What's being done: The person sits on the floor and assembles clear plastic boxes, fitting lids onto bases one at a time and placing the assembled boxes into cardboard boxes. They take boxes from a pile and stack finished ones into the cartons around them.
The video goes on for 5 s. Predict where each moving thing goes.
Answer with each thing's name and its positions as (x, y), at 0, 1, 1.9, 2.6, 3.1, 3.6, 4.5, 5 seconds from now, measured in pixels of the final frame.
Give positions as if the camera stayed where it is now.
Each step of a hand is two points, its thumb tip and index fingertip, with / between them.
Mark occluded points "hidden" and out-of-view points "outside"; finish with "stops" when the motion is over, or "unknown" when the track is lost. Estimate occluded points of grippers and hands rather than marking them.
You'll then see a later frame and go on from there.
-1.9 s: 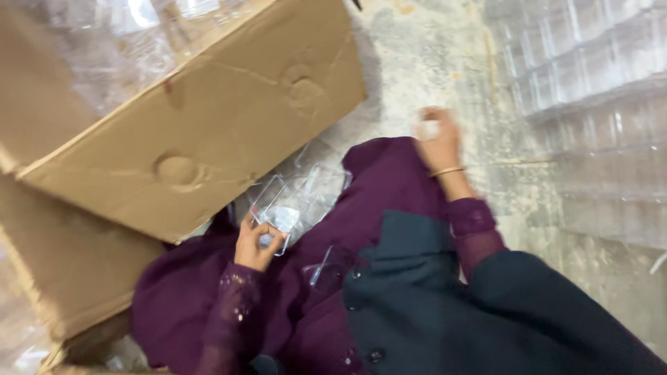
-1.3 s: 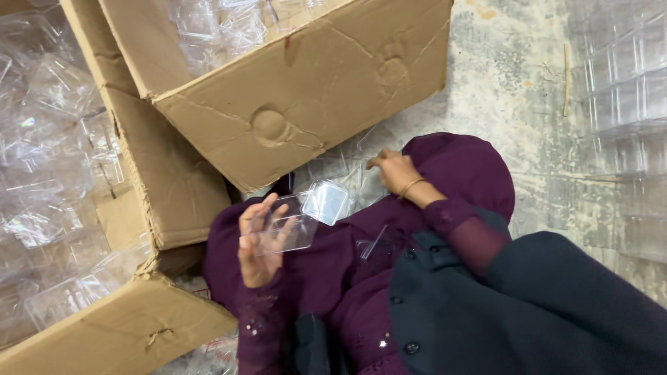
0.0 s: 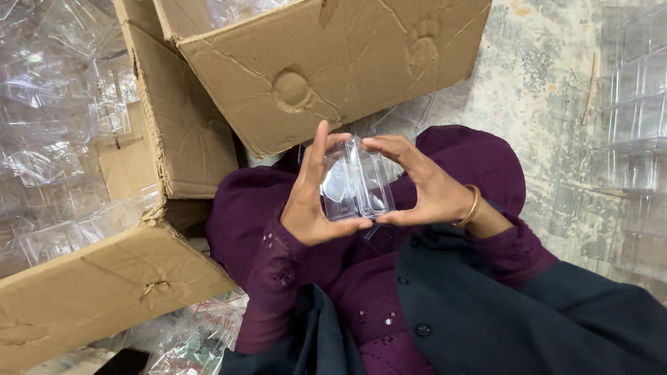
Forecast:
clear plastic box base: (343, 185) (382, 188) hidden hidden hidden hidden hidden hidden
clear plastic lid: (372, 179) (407, 194) hidden hidden hidden hidden hidden hidden
clear plastic box base: hidden hidden hidden hidden hidden (201, 155) (303, 160) (306, 164)
clear plastic lid: hidden hidden hidden hidden (373, 178) (344, 109) (329, 157) (328, 163)
left hand: (370, 225)/(319, 122) (403, 225)/(404, 169) (135, 164)/(127, 158) (195, 182)/(185, 181) (168, 151)/(150, 149) (141, 120)/(136, 110) (292, 149)/(296, 122) (282, 145)/(300, 129)
right hand: (382, 221)/(368, 141) (411, 228)/(409, 156) (493, 144)/(510, 131) (353, 196)/(349, 169) (384, 178)/(374, 166) (359, 129)/(360, 106) (330, 191)/(334, 146) (332, 196)/(321, 132)

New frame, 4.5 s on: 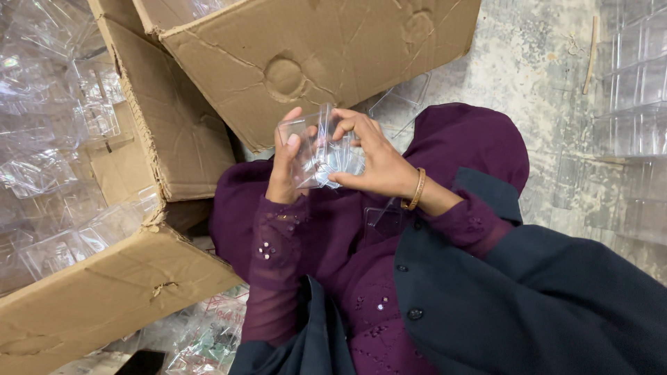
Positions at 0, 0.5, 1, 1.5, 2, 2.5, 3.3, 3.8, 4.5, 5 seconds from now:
clear plastic box base: (304, 149) (307, 152) (328, 155) (344, 152) (439, 130) outside hidden hidden hidden hidden
clear plastic lid: (331, 144) (331, 150) (357, 141) (369, 150) (459, 136) outside hidden hidden hidden hidden
clear plastic box base: hidden hidden hidden hidden hidden hidden hidden (186, 209) (83, 154) (350, 175)
clear plastic lid: hidden hidden hidden hidden hidden hidden (370, 164) (368, 141) (362, 113) (366, 147)
left hand: (292, 138)/(294, 110) (282, 135)/(299, 117) (299, 130)/(325, 126) (323, 128)/(347, 124) (342, 136)/(333, 129) (325, 167)/(326, 148) (165, 141)/(165, 128) (199, 211)/(186, 197) (112, 206)/(44, 109) (337, 159)/(325, 148)
right hand: (335, 179)/(335, 132) (337, 183)/(322, 119) (359, 184)/(354, 94) (367, 192)/(358, 107) (445, 163)/(487, 104) (642, 122)/outside (373, 176)/(352, 133) (371, 150)/(363, 107) (378, 139)/(354, 80) (360, 171)/(359, 99)

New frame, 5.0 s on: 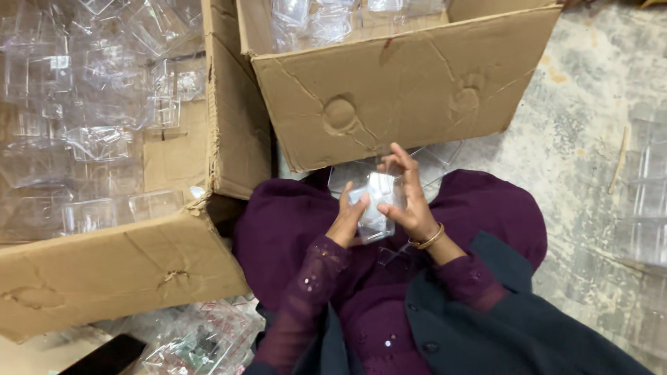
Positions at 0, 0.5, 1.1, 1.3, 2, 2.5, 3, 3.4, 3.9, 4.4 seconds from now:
clear plastic box base: (367, 214) (361, 222) (351, 209) (352, 211) (305, 176) (362, 191) (378, 195) (377, 200) (515, 206) outside
clear plastic lid: (390, 190) (379, 203) (384, 198) (385, 196) (396, 197) (400, 190) (403, 197) (402, 202) (537, 208) outside
clear plastic box base: hidden hidden hidden hidden (346, 177) (346, 177) (346, 177) (346, 177) (349, 177) (351, 194)
left hand: (359, 195)/(349, 183) (346, 195)/(342, 180) (359, 209)/(351, 172) (362, 215)/(362, 173) (274, 153)/(302, 145) (339, 157)/(366, 163) (358, 162)/(386, 169) (363, 165)/(388, 172) (384, 194)/(370, 168) (362, 191)/(354, 161)
right hand: (380, 210)/(393, 147) (372, 227)/(388, 179) (383, 222)/(387, 169) (391, 225)/(384, 165) (391, 207)/(403, 171) (391, 230)/(412, 149) (391, 240)/(401, 160) (387, 246)/(397, 163) (495, 224)/(557, 186) outside

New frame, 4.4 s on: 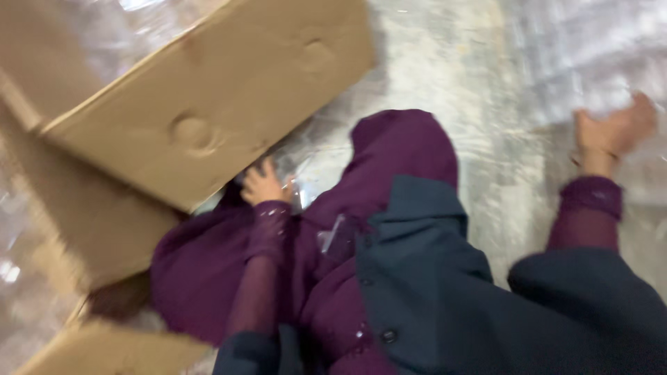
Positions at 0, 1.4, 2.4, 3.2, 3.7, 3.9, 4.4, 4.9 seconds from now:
clear plastic box base: (281, 187) (301, 198) (317, 207) (279, 186) (279, 196) (282, 196) (291, 186) (295, 185)
clear plastic lid: hidden (314, 187) (321, 193) (296, 166) (302, 189) (305, 190) (314, 178) (318, 178)
left hand: (291, 179)/(265, 155) (283, 184)/(277, 183) (303, 191)/(296, 176) (251, 179)/(261, 171) (253, 185)/(276, 168) (255, 185)/(278, 166) (269, 171)/(290, 160) (271, 169)/(298, 155)
right hand: (584, 105)/(648, 74) (326, 214)/(304, 157) (331, 182)/(309, 180) (305, 202)/(292, 142) (306, 228)/(271, 149) (310, 230)/(277, 152) (319, 221)/(289, 140) (324, 220)/(295, 140)

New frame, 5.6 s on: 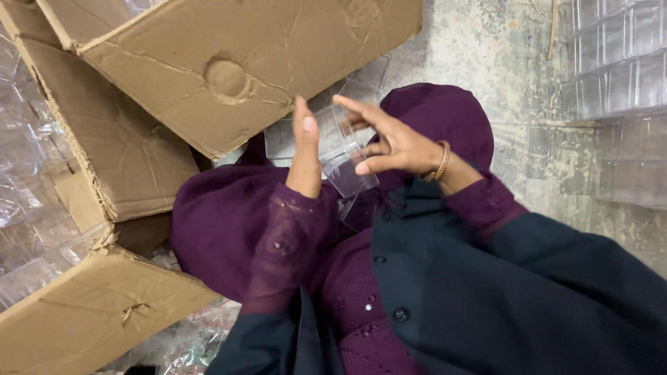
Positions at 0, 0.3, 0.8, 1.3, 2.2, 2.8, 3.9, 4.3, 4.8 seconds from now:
clear plastic box base: (350, 172) (359, 180) (361, 178) (565, 98) hidden hidden hidden hidden hidden
clear plastic lid: (340, 135) (347, 151) (353, 150) (591, 101) hidden hidden hidden hidden hidden
clear plastic box base: hidden hidden hidden hidden hidden hidden (39, 102) outside (336, 120)
clear plastic lid: hidden hidden hidden hidden (348, 180) (365, 150) (326, 162) (320, 147) (362, 119)
left hand: (305, 114)/(297, 88) (350, 149)/(364, 121) (346, 135)/(359, 132) (347, 143)/(345, 114) (346, 182)/(345, 151) (263, 101)/(240, 56) (59, 110)/(54, 113) outside (312, 124)/(283, 91)
right hand: (360, 176)/(338, 100) (368, 164)/(343, 135) (367, 158)/(344, 126) (541, 126)/(613, 84) (362, 175)/(351, 154) (372, 128)/(365, 124) (340, 188)/(316, 148) (323, 177)/(310, 124) (357, 147)/(364, 76)

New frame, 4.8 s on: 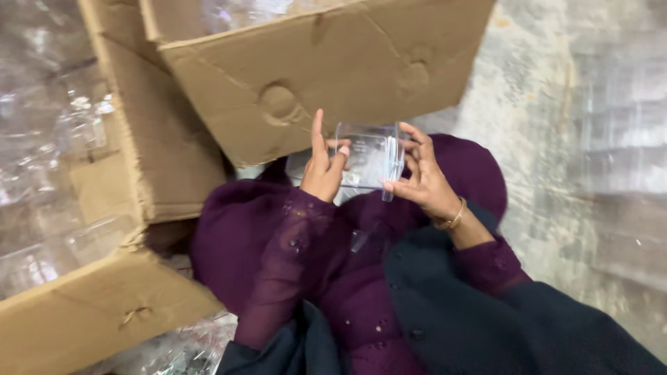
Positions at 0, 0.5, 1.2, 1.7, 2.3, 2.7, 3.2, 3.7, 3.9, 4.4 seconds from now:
clear plastic box base: (364, 156) (376, 173) (391, 178) (391, 181) (444, 176) outside hidden hidden hidden hidden
clear plastic lid: (393, 161) (409, 177) (413, 177) (414, 181) (469, 186) outside hidden hidden hidden hidden
clear plastic lid: hidden hidden hidden hidden hidden hidden hidden hidden (377, 168) (349, 177)
left hand: (340, 156)/(318, 121) (357, 149)/(372, 136) (385, 154)/(403, 148) (378, 150)/(396, 153) (376, 172)/(369, 161) (321, 174)/(302, 159) (340, 194)/(326, 181) (298, 197)/(292, 168) (115, 172)/(79, 136) (190, 185)/(184, 171)
right hand: (384, 187)/(401, 124) (401, 209)/(423, 140) (408, 219)/(422, 139) (406, 222)/(418, 144) (447, 212)/(488, 150) outside (423, 171)/(430, 148) (374, 148)/(376, 136) (365, 172)/(364, 162) (348, 200)/(335, 164)

